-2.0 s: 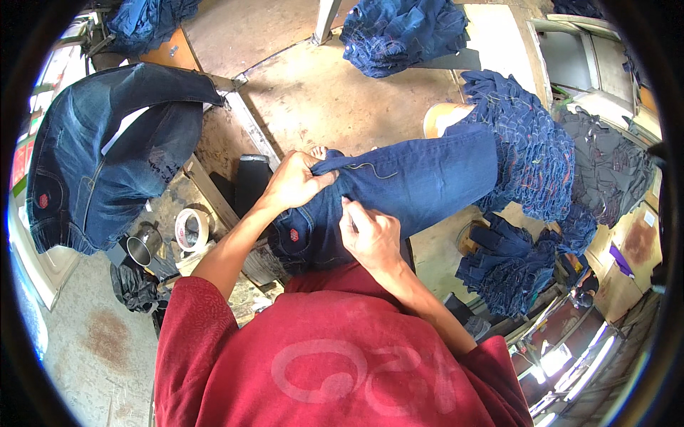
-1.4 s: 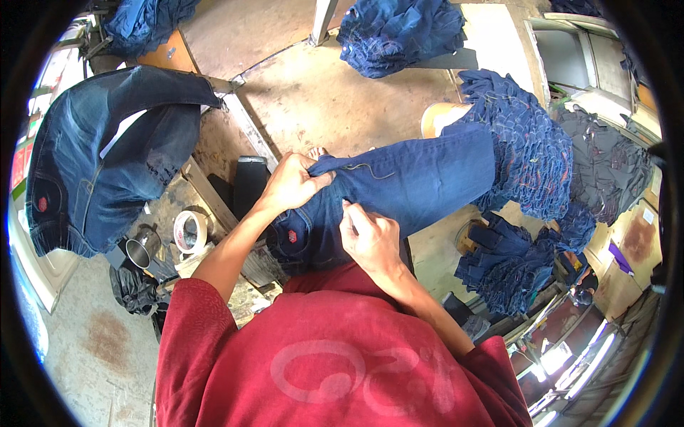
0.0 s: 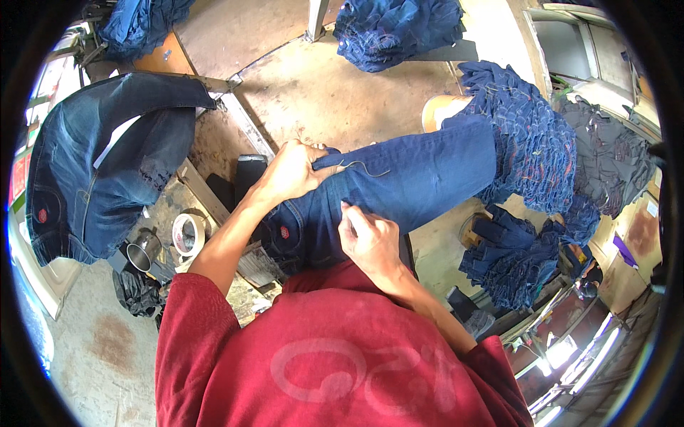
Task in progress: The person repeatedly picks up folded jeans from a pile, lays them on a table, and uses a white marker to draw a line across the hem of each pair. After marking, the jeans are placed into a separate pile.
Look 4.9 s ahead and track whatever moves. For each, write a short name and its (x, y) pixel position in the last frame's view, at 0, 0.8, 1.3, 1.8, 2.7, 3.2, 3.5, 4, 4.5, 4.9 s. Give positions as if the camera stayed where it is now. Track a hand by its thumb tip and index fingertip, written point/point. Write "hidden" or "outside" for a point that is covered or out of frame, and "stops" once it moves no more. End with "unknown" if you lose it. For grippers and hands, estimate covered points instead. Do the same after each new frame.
dark blue jeans: (387, 189) (388, 187) (390, 187) (391, 188) (389, 187) (370, 194) (379, 202) (391, 205) (390, 206) (386, 210)
white marker: (345, 206) (347, 201) (349, 199) (353, 202) (354, 197) (421, 214) (424, 228) (429, 242) (415, 255) (386, 284)
left hand: (339, 167)/(334, 160) (339, 167)/(333, 161) (338, 166)/(336, 157) (337, 166)/(335, 157) (335, 165)/(332, 159) (293, 247)/(255, 235) (294, 272)/(290, 251) (352, 271)/(355, 242) (336, 285)/(336, 254) (337, 284)/(333, 250)
right hand: (347, 213)/(347, 212) (350, 212)/(351, 210) (352, 211)/(353, 214) (355, 213)/(356, 215) (357, 208)/(356, 203) (415, 219)/(419, 204) (420, 232)/(422, 216) (427, 249)/(426, 234) (416, 260)/(411, 249) (384, 283)/(389, 283)

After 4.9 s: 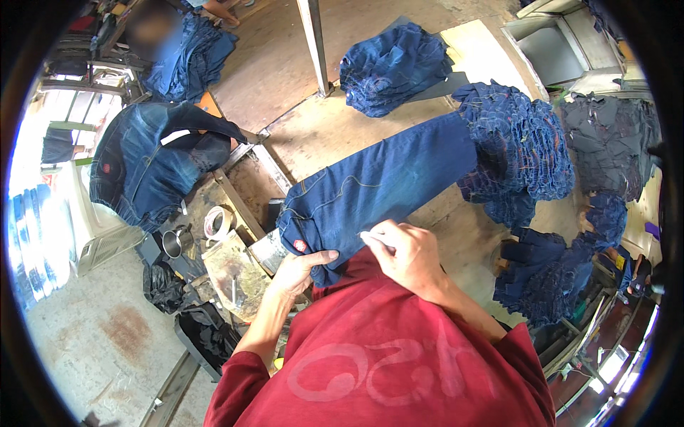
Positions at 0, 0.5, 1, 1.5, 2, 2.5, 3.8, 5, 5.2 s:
dark blue jeans: (372, 188) (375, 187) (372, 187) (374, 186) (392, 172) (398, 169) (411, 161) (412, 161) (407, 166)
white marker: (372, 238) (369, 236) (339, 235) (351, 229) (434, 158) (431, 158) (429, 184) (429, 186) (434, 189)
left hand: (336, 256)/(334, 230) (332, 261)/(334, 237) (335, 257)/(330, 229) (334, 259)/(326, 227) (378, 186)/(371, 185) (376, 193)/(350, 186) (406, 191)/(406, 188) (411, 191)/(409, 189) (399, 207)/(393, 193)
right hand: (370, 237)/(375, 237) (364, 235)/(375, 239) (340, 232)/(356, 237) (356, 220)/(374, 229) (432, 151)/(427, 165) (429, 152)/(423, 165) (426, 177)/(431, 186) (424, 182)/(432, 192) (429, 182)/(435, 188)

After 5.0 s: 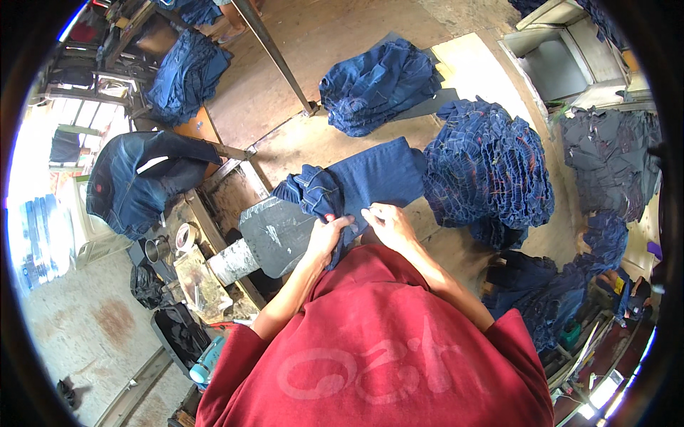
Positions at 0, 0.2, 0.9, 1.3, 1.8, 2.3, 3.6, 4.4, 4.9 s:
dark blue jeans: (351, 190) (347, 195) (345, 195) (333, 206) (413, 154) (349, 176) (323, 216) (332, 216) (328, 211)
white marker: (370, 215) (373, 218) (398, 193) (442, 189) (474, 164) (332, 233) (345, 213) (441, 185) (446, 174)
left hand: (347, 220)/(348, 218) (335, 235)/(333, 220) (328, 238)/(326, 224) (285, 279)/(289, 267) (383, 159)/(390, 152) (271, 183)/(287, 175) (319, 158)/(315, 158) (332, 167)/(323, 183) (331, 156)/(321, 156)
right hand: (364, 211)/(374, 220) (366, 211)/(376, 217) (380, 198)/(382, 201) (431, 174)/(439, 194) (451, 156)/(464, 173) (335, 238)/(341, 224) (345, 217)/(347, 211) (426, 174)/(441, 182) (431, 171)/(444, 169)

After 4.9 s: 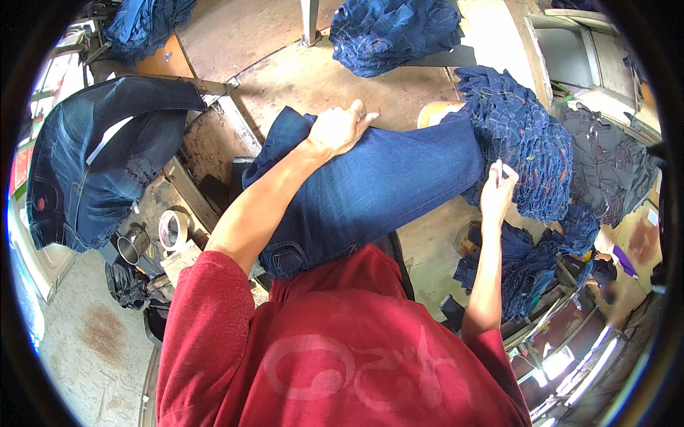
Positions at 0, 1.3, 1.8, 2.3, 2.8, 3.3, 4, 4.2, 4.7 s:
white marker: (499, 170) (356, 197) (365, 207) (370, 216) (369, 208) (369, 206) (371, 205) (369, 212) (368, 222)
left hand: (378, 119)/(358, 114) (365, 114)/(360, 106) stops
right hand: (486, 163)/(497, 162) (359, 202)/(357, 199) (369, 214)/(366, 209) (372, 218)/(368, 212) (373, 214)/(371, 210) (371, 211)/(371, 211) (374, 210)/(374, 214) (372, 216)/(369, 212) (371, 231)/(366, 218)

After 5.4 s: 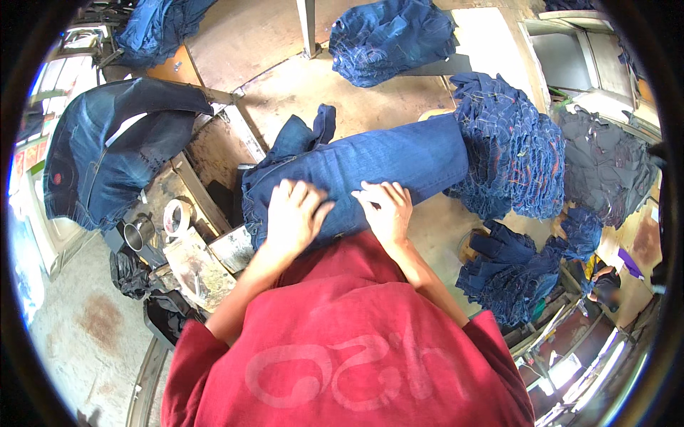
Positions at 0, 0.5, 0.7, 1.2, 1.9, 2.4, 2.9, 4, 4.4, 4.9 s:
dark blue jeans: (353, 176) (354, 183) (356, 178) (357, 176) (357, 181) stops
white marker: (363, 195) (374, 182) (356, 187) (357, 193) (375, 191) (376, 196) (381, 193) (404, 197) (398, 199) (401, 203)
left hand: (329, 198)/(323, 188) (319, 217)/(315, 212) (320, 215)/(315, 211) (318, 214)/(313, 211) (359, 210)/(359, 203) (357, 212)/(362, 215) (341, 218)/(349, 220) (357, 228)/(356, 233) stops
right hand: (361, 195)/(367, 188) (366, 187)/(372, 184) (343, 193)/(344, 187) (353, 192)/(356, 186) (368, 191)/(371, 187) (370, 198)/(371, 192) (372, 197)/(373, 191) (382, 198)/(394, 209) (387, 202)/(399, 211) (390, 204)/(401, 214)

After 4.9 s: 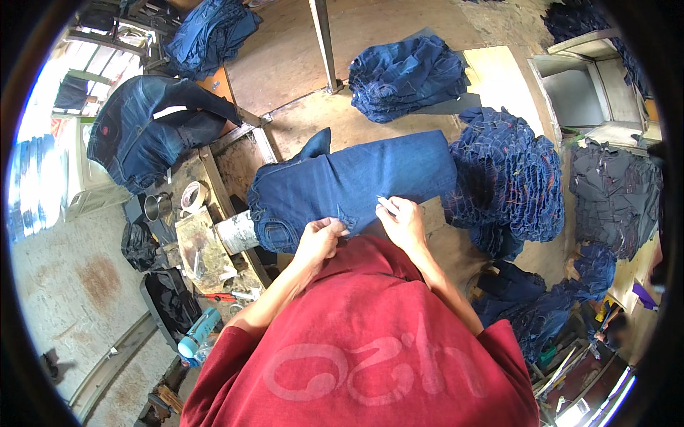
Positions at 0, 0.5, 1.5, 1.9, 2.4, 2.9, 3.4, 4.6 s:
dark blue jeans: (351, 184) (350, 183) (354, 188) (353, 185) (435, 156) (528, 54) (454, 43) hidden
white marker: (388, 205) (380, 199) (463, 189) (465, 182) (477, 184) (554, 225) (558, 184) hidden
dark blue jeans: hidden hidden hidden hidden (525, 175) (525, 175) (525, 175) (524, 100)
left hand: (341, 223)/(343, 229) (334, 236)/(341, 200) (270, 214)/(248, 212) (264, 221)/(261, 214) (424, 132)/(422, 122) outside/(543, 13) (399, 37)/(392, 47) (495, 60)/(511, 79)
right hand: (378, 205)/(389, 216) (381, 202)/(387, 205) (447, 176)/(453, 195) (453, 168)/(455, 186) (474, 179)/(471, 191) (549, 211)/(545, 223) (549, 186)/(557, 180) (487, 136)/(502, 125)

